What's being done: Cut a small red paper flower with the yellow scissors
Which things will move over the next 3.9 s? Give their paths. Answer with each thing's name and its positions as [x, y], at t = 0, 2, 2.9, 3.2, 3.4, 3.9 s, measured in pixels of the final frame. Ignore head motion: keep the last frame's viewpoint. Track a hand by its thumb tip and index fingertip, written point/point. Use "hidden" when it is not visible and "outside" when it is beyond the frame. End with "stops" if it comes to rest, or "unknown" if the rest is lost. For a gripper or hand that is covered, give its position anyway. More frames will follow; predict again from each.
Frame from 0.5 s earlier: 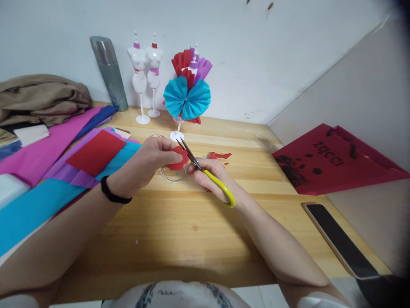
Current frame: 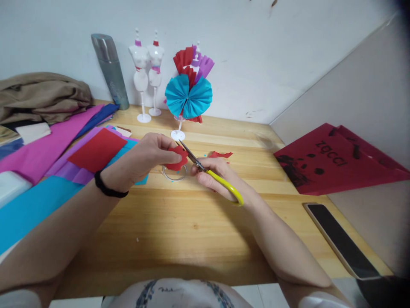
yellow-handled scissors: [204, 169] hidden [216, 158] [223, 153] [222, 153] [219, 155]
small red paper flower: [178, 158] [178, 160] [188, 168] [193, 158] [192, 158] [189, 163]
left hand: [183, 161]/[179, 164] [184, 164]/[176, 165] [195, 175]/[187, 175] unknown

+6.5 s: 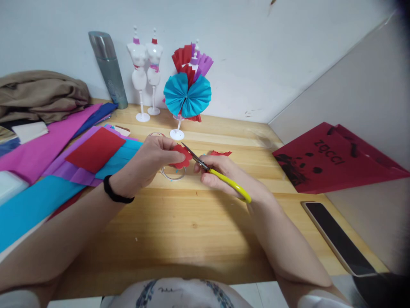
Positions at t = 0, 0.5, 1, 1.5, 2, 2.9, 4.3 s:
yellow-handled scissors: [208, 169] [203, 163] stops
left hand: [188, 160]/[186, 163] [191, 149]/[187, 151] stops
right hand: [195, 179]/[202, 180] [198, 162]/[188, 168] [196, 163]/[187, 168] [193, 166]/[190, 177] [193, 166]/[189, 176] [192, 164]/[190, 173] [194, 164]/[192, 176]

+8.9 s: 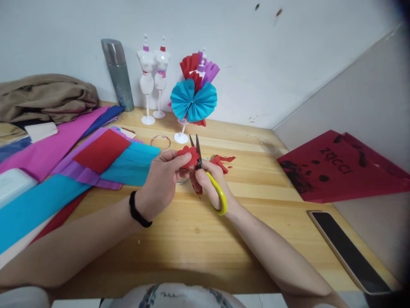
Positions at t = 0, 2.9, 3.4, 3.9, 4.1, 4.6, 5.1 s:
yellow-handled scissors: [202, 170] hidden [229, 158] [222, 158] [221, 158] [230, 152] [228, 154]
small red paper flower: [188, 157] [188, 157] [191, 159] [196, 169] [196, 169] [201, 161] [196, 166]
left hand: [195, 154]/[190, 159] [195, 152]/[190, 157] [200, 156]/[195, 160] [205, 168]/[202, 173] [205, 169]/[200, 175] [212, 168]/[204, 166] [201, 164]/[198, 169]

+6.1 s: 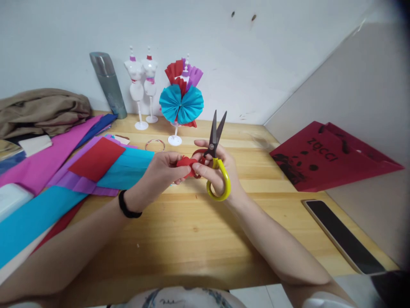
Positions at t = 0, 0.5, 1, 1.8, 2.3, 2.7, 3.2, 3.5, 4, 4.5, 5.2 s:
yellow-handled scissors: [213, 157] [215, 156] [219, 154] [229, 159] [212, 157] [213, 157] [206, 163] [198, 170] stops
small red paper flower: [186, 167] [189, 162] [191, 162] [190, 168] [190, 164] [190, 164] [175, 143] [174, 141] [177, 146] stops
left hand: [194, 169]/[188, 174] [198, 165]/[193, 168] [187, 146]/[189, 172] [200, 163]/[191, 177] [199, 162]/[193, 171] [201, 168]/[194, 174] [185, 147]/[184, 149] [184, 144]/[184, 144] [184, 150]/[183, 156] [183, 152]/[179, 162] [183, 151]/[181, 158]
right hand: [187, 166]/[194, 145] [189, 160]/[196, 147] [192, 159]/[200, 145] [202, 164]/[204, 146] [190, 165]/[193, 150] [189, 164]/[193, 151] [199, 163]/[188, 163] [190, 173]/[180, 170] [189, 174]/[180, 171] [186, 176]/[183, 174] [186, 176]/[184, 176]

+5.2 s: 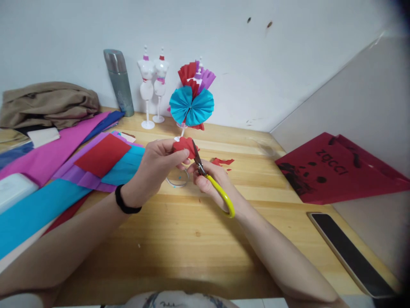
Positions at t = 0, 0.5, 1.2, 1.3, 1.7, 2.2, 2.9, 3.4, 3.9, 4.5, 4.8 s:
left hand: [193, 153]/[189, 160] [191, 153]/[191, 158] [192, 153]/[190, 158] [193, 153]/[191, 158] [195, 153]/[192, 157] [196, 152]/[191, 157] [196, 151]/[190, 158] [193, 141]/[188, 152] [195, 147]/[187, 155] [196, 149]/[187, 157] [198, 149]/[187, 160]
right hand: [195, 178]/[190, 178] [195, 178]/[192, 180] [195, 176]/[193, 181] [195, 175]/[193, 180] [196, 176]/[196, 181] stops

